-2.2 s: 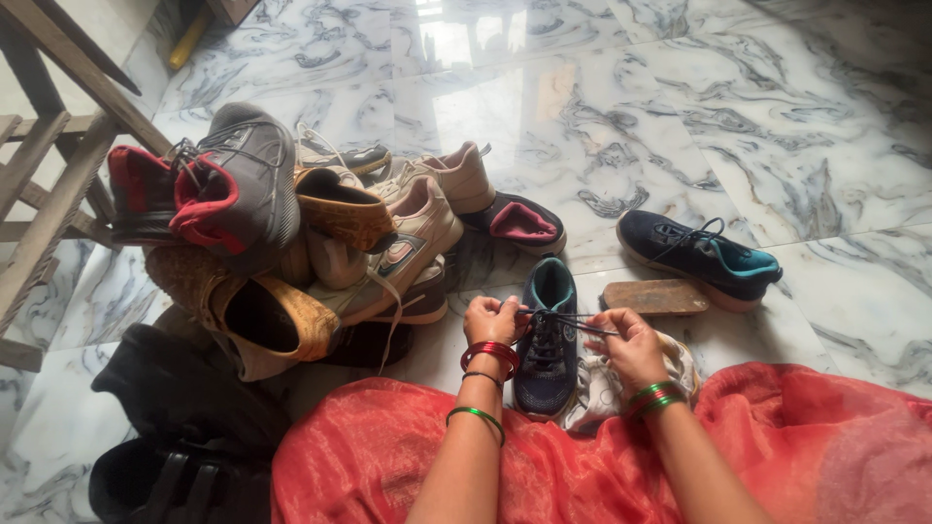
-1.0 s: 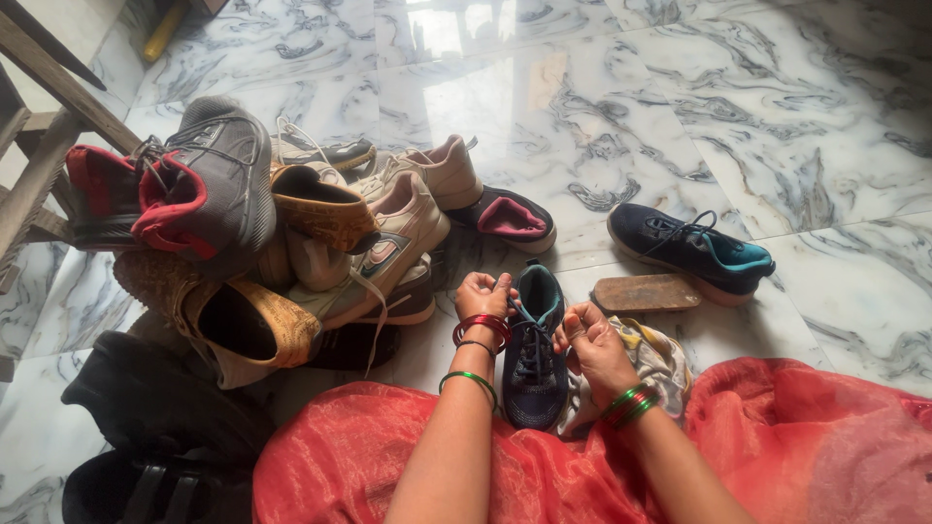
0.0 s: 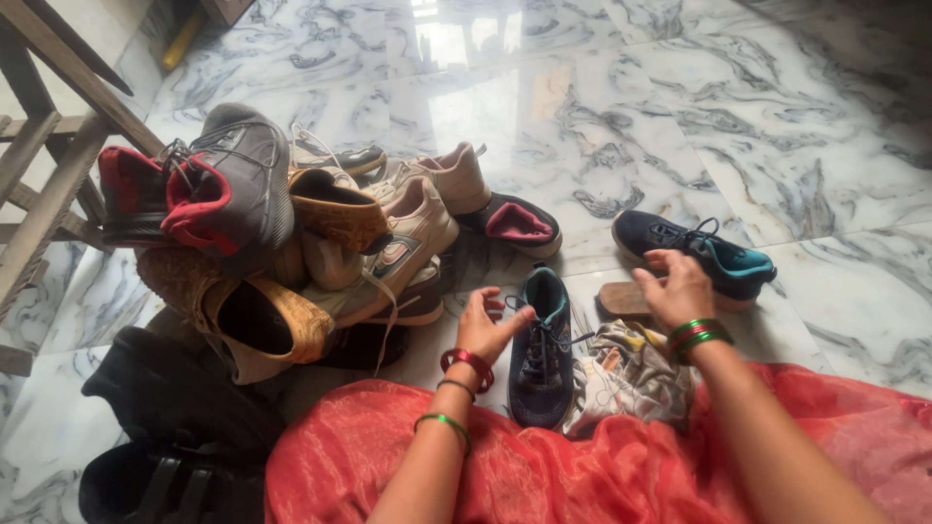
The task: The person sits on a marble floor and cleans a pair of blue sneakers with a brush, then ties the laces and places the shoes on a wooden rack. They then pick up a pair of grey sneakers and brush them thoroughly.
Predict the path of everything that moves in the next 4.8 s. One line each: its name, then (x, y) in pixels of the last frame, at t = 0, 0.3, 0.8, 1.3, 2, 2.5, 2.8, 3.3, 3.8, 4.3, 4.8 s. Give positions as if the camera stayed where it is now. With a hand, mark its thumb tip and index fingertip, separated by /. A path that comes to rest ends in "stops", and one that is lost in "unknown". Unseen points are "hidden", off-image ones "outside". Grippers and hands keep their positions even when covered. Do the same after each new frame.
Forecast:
navy sneaker with teal lining: (542, 348) (542, 348) (542, 348) (542, 348) (542, 348) (542, 348) (542, 348) (547, 345) (546, 344) (557, 330) (559, 306)
navy sneaker with teal lining: (693, 252) (685, 247) (697, 248) (606, 210) (496, 321) (490, 325) (451, 314) (489, 332) (486, 331) (494, 325) (487, 300)
left hand: (531, 313)/(494, 293) (541, 353)/(498, 314) (537, 351)/(504, 321) (463, 303)/(473, 313) (457, 329)/(454, 335) (423, 342)/(443, 356) (403, 362)/(431, 362) (433, 355)/(440, 366) (479, 355)/(446, 359) (496, 365)/(481, 349) (492, 355)/(456, 329)
right hand: (638, 272)/(652, 255) (695, 273)/(723, 250) (717, 271)/(731, 260) (646, 239)/(654, 226) (553, 310)/(537, 306) (534, 320)/(514, 294) (550, 315)/(557, 273) (569, 340)/(583, 323) (559, 377)/(573, 355) (564, 372)/(577, 336) (569, 352)/(586, 307)

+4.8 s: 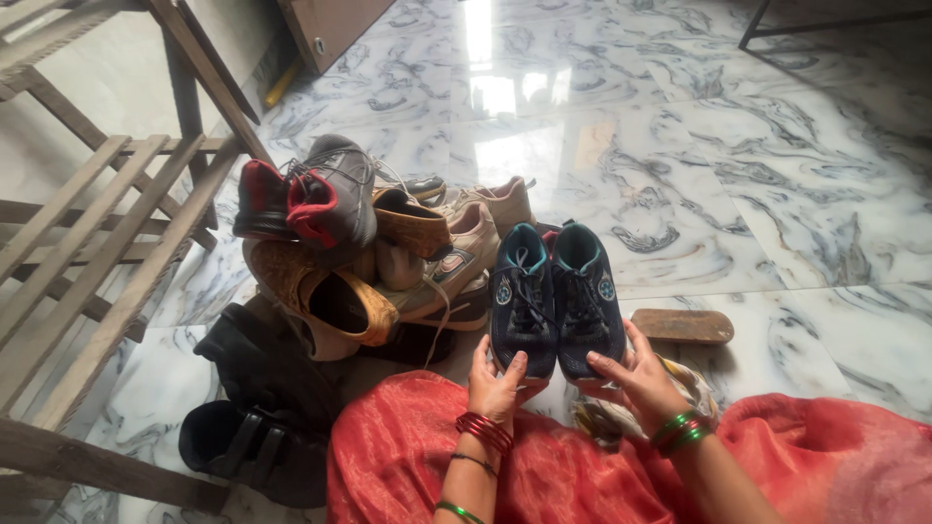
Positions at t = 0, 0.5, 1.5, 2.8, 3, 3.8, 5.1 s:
navy sneaker with teal lining: (588, 306) (568, 224) (282, 188) (107, 257) (96, 261) (99, 266) (68, 286)
navy sneaker with teal lining: (523, 304) (494, 224) (245, 212) (78, 324) (81, 329) (76, 339) (50, 356)
left hand: (524, 356)/(491, 333) (499, 285)/(462, 252) (264, 270)/(247, 261) (131, 322)/(115, 353) (133, 318)/(126, 355) (151, 316)/(166, 321) (300, 226)/(240, 223)
right hand: (595, 357)/(613, 319) (583, 288)/(603, 257) (348, 231)/(357, 197) (186, 249)/(205, 239) (180, 250)/(189, 242) (180, 285)/(207, 257) (339, 235)/(356, 219)

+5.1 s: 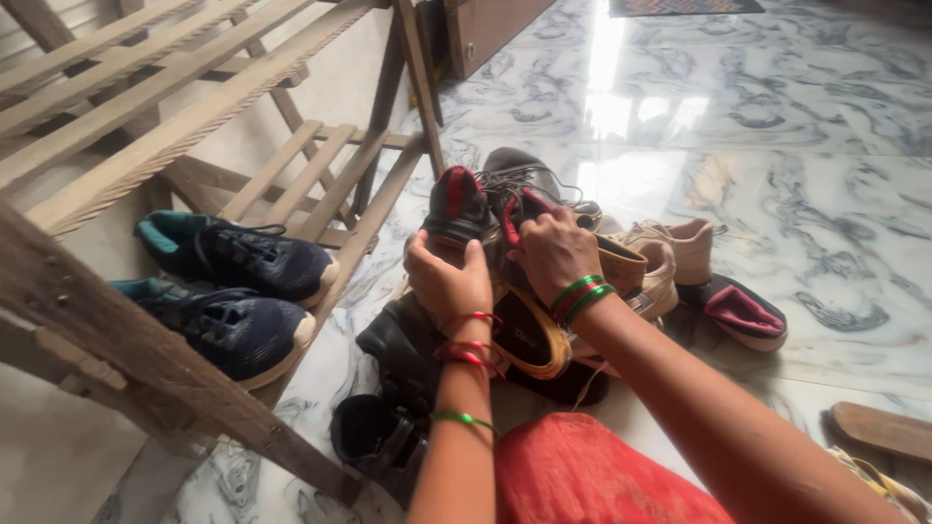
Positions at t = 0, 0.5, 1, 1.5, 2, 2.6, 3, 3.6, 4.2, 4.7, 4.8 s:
grey sneaker with red lining: (457, 211) (456, 213) (515, 172) (760, 314) (755, 363) (747, 383) (758, 382) (774, 385) stops
grey sneaker with red lining: (521, 196) (674, 216) (906, 326) outside outside outside outside outside stops
left hand: (475, 240)/(418, 229) (482, 238)/(416, 221) (545, 212)/(467, 191) (779, 347)/(680, 297) (754, 389)/(672, 343) (699, 435)/(655, 375) (698, 412)/(662, 352) (701, 418)/(696, 383) (712, 423)/(711, 374) (728, 412)/(766, 385) (743, 417)/(778, 395)
right hand: (512, 255)/(531, 241) (665, 210)/(692, 209) (853, 299)/(886, 305) (889, 378)/(917, 376) (860, 390)/(899, 391) (895, 396)/(916, 391) (883, 412)/(907, 384) (763, 456)/(778, 414) (793, 434)/(792, 435) (810, 452)/(820, 431) (805, 489)/(818, 445)

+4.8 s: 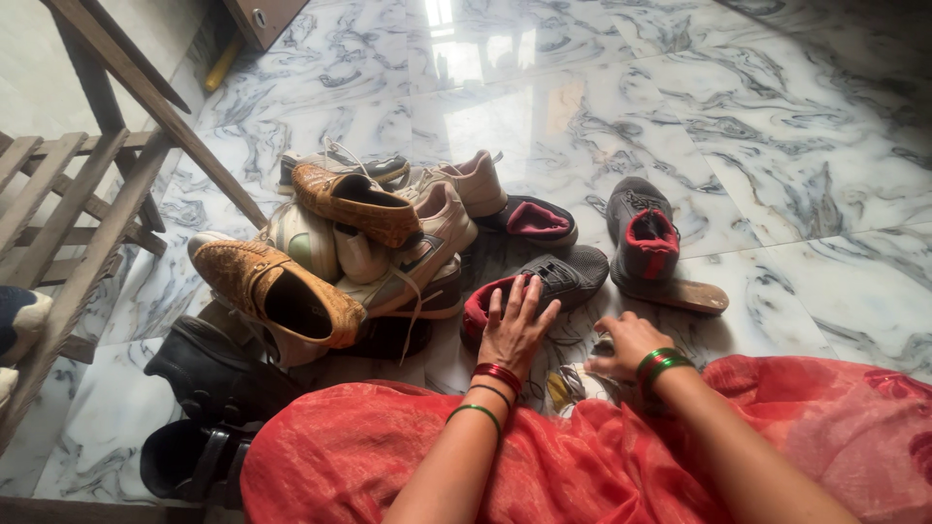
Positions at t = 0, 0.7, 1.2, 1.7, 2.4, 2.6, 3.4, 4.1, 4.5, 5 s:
grey sneaker with red lining: (543, 288) (529, 296) (525, 295) (525, 295) (525, 295) (525, 295) (528, 291) (543, 283) (528, 305) (525, 310)
wooden shoe brush: (683, 294) (683, 294) (670, 289) (629, 286) (657, 267) (640, 269) (614, 282) (518, 316) (571, 274) (536, 293)
left hand: (533, 323)/(554, 297) (455, 259)/(449, 259) (389, 287)/(346, 281) (372, 286)/(340, 283) (281, 261)/(272, 274) (303, 259)/(278, 272) (488, 337)/(483, 324) (502, 350)/(491, 332) (502, 349)/(490, 331) (501, 348)/(486, 324)
right hand: (589, 367)/(600, 329) (609, 320)/(618, 280) (639, 312)/(656, 282) (617, 301)/(643, 275) (651, 255)/(663, 249) (636, 258)/(647, 252) (610, 276)/(625, 266) (529, 344)/(523, 306) (568, 299)/(574, 265) (542, 323)/(543, 290)

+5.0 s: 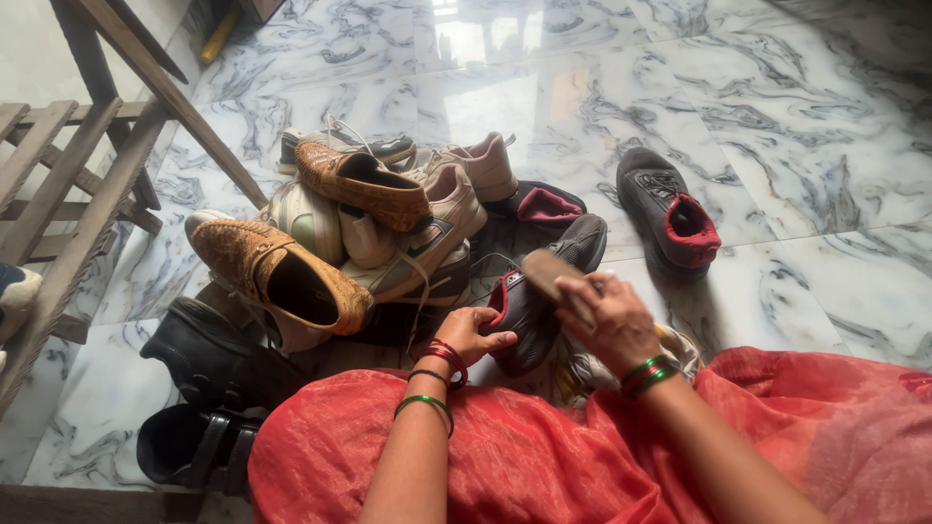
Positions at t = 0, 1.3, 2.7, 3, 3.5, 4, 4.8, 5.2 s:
grey sneaker with red lining: (539, 301) (543, 298) (539, 323) (528, 336) (530, 326) stops
wooden shoe brush: (561, 284) (594, 254) (610, 268) (558, 299) (590, 272) (590, 278) (619, 264) (580, 298)
left hand: (515, 339)/(499, 314) (514, 303)/(505, 300) (496, 288)/(493, 309) (495, 290)/(489, 311) (492, 291)/(488, 308) (496, 294)/(489, 304) (493, 293)/(485, 303) (487, 291)/(480, 306)
right hand: (561, 315)/(563, 281) (598, 288)/(611, 240) (631, 302)/(612, 264) (576, 329)/(555, 294) (592, 301)/(589, 266) (585, 303)/(589, 274) (614, 288)/(625, 264) (584, 327)/(585, 296)

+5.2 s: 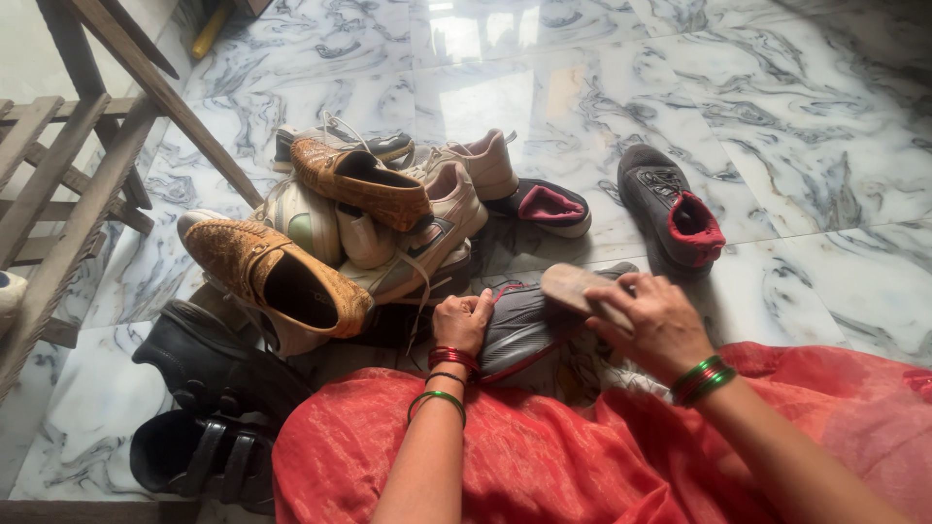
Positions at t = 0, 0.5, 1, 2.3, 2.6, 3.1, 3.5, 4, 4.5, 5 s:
wooden shoe brush: (587, 294) (575, 300) (635, 265) (602, 280) (588, 278) (627, 267) (562, 298) (545, 294) (589, 274) (593, 279)
right hand: (590, 323)/(592, 292) (589, 329)/(585, 295) (633, 294)/(640, 268) (610, 312)/(610, 282) (597, 312)/(604, 280) (623, 296)/(634, 269) (567, 328)/(569, 299) (555, 323)/(560, 294) (590, 299)/(604, 276) (590, 303)/(606, 280)

